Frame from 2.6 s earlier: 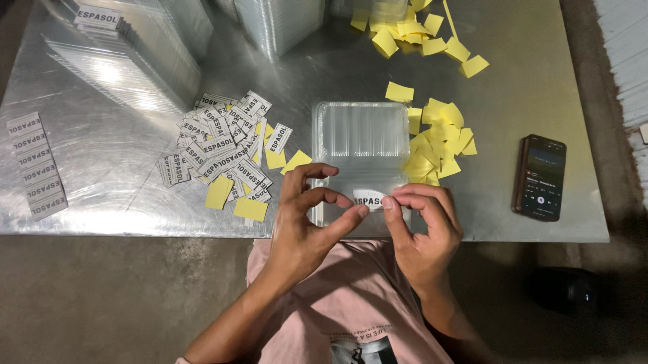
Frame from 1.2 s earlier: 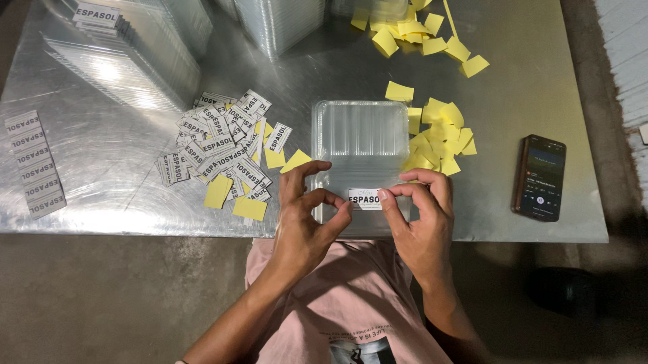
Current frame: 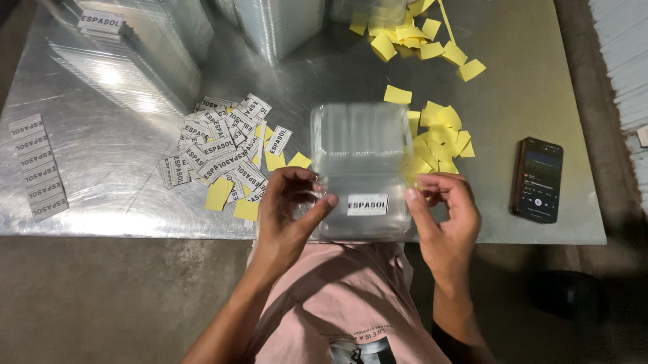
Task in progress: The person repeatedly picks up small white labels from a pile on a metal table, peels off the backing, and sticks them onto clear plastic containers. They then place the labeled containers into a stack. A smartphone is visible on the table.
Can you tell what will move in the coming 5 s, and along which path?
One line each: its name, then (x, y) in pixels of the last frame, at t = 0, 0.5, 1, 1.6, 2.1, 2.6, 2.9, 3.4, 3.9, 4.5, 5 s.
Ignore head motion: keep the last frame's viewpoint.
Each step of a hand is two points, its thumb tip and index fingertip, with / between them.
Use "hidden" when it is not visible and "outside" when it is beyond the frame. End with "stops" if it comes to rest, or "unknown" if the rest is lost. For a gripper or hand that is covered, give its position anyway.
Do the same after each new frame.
clear plastic clamshell container: (362, 172) (256, 103) (145, 30) stops
white ESPASOL label: (367, 204) (241, 115) (103, 16) stops
white ESPASOL label: hidden hidden hidden hidden (302, 143) (361, 185) (359, 183) (359, 184) (360, 188) stops
right hand: (410, 191)/(420, 179) (417, 200)/(419, 194) (406, 198)/(408, 193) (398, 204)/(400, 197) (362, 206)/(372, 184) (377, 188)/(387, 174) (390, 195)/(392, 183) (385, 201)/(391, 191) (387, 207)/(401, 195) (394, 207)/(408, 197) (394, 205)/(406, 197)

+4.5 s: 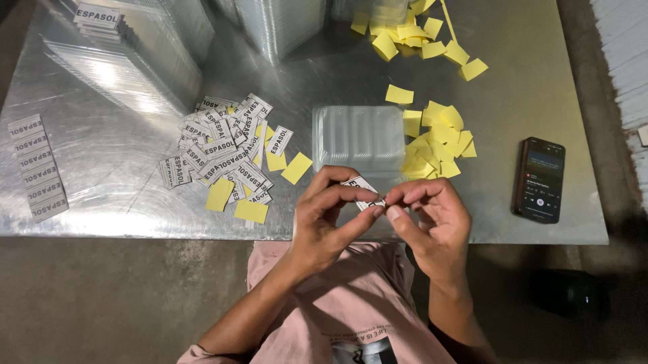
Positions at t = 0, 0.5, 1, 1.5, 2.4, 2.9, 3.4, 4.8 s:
white ESPASOL label: (363, 191) (364, 191) (362, 190) (367, 189) (370, 204) (365, 200) (366, 199) (363, 205)
left hand: (375, 213)/(373, 196) (375, 213)/(374, 196) (373, 216)/(371, 208) (357, 202)/(355, 196) (353, 205)/(349, 203) (350, 203)/(343, 199) (351, 204)/(344, 199) (327, 192)/(317, 174)
right hand: (395, 208)/(409, 198) (395, 207)/(407, 199) (389, 204)/(405, 197) (431, 180)/(438, 173) (391, 203)/(400, 201) (380, 194)/(390, 193) (378, 193)/(388, 192) (421, 196)/(422, 182)

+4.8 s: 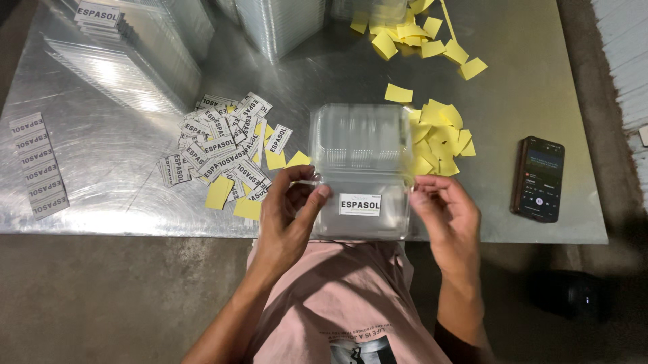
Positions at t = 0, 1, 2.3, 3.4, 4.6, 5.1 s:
clear plastic clamshell container: (361, 172) (309, 161) (326, 209) (268, 194) hidden (123, 22)
white ESPASOL label: (359, 204) (296, 202) hidden hidden hidden (73, 7)
clear plastic clamshell container: hidden (321, 163) (368, 183) (359, 184) (359, 182) (359, 179)
left hand: (324, 191)/(314, 173) (325, 209)/(296, 166) (340, 209)/(322, 131) (281, 211)/(213, 122) unknown
right hand: (417, 195)/(418, 181) (349, 265)/(351, 227) (409, 208)/(395, 207) (405, 241)/(389, 228) (415, 154)/(420, 139) (405, 171)/(410, 155)

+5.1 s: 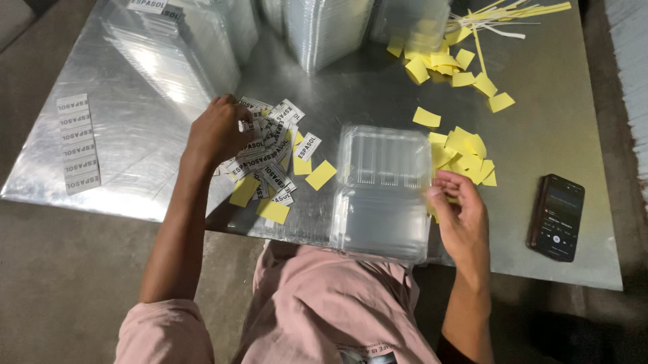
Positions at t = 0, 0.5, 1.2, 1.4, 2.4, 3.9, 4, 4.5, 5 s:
white ESPASOL label: (244, 125) (334, 160) (388, 202) (390, 205) (392, 205) (396, 205) (398, 210) (389, 220) (390, 203)
left hand: (258, 139)/(250, 124) (319, 160)/(318, 151) (388, 209)/(374, 182) (387, 213)/(377, 188) (398, 226)/(398, 209) (393, 226)/(378, 196) (387, 225)/(374, 200) (370, 223)/(363, 218) (372, 203)/(365, 197)
right hand: (430, 190)/(436, 175) (420, 205)/(421, 192) (406, 217)/(416, 209) (411, 221)/(419, 212) (418, 221)/(430, 212) (410, 223)/(417, 216) (413, 219)/(422, 216) (404, 215)/(411, 215) (407, 201)/(414, 201)

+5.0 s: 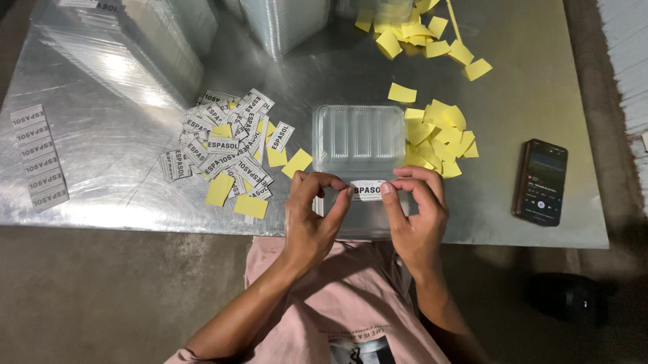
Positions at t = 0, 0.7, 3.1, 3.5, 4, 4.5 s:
clear plastic clamshell container: (358, 169) (134, 15) stops
white ESPASOL label: (368, 189) (367, 195) outside stops
white ESPASOL label: hidden hidden hidden hidden (239, 120) (228, 112)
left hand: (350, 190)/(341, 185) (350, 200)/(341, 193) (162, 55)/(159, 24) (253, 133)/(251, 114) (246, 139)/(243, 110) (239, 123)/(233, 105)
right hand: (386, 185)/(393, 185) (381, 191)/(390, 191) (401, 207)/(401, 200) (402, 210)/(401, 203) (397, 210)/(395, 202) (396, 210)/(395, 202)

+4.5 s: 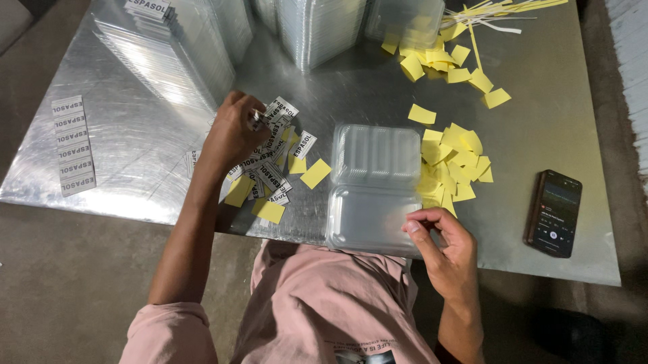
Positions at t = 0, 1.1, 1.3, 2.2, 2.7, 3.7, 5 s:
white ESPASOL label: (257, 119) (385, 205) (387, 209) hidden hidden (386, 199) (394, 212)
left hand: (266, 130)/(263, 113) (382, 209)/(369, 191) (386, 213)/(375, 196) (396, 234)/(403, 223) (395, 234)/(400, 222) (379, 210)/(374, 197) (373, 211)/(371, 209)
right hand: (412, 225)/(411, 218) (410, 221)/(409, 212) (407, 224)/(411, 213) (413, 226)/(422, 220) (409, 228)/(418, 218) (434, 211)/(440, 206) (412, 217)/(422, 219)

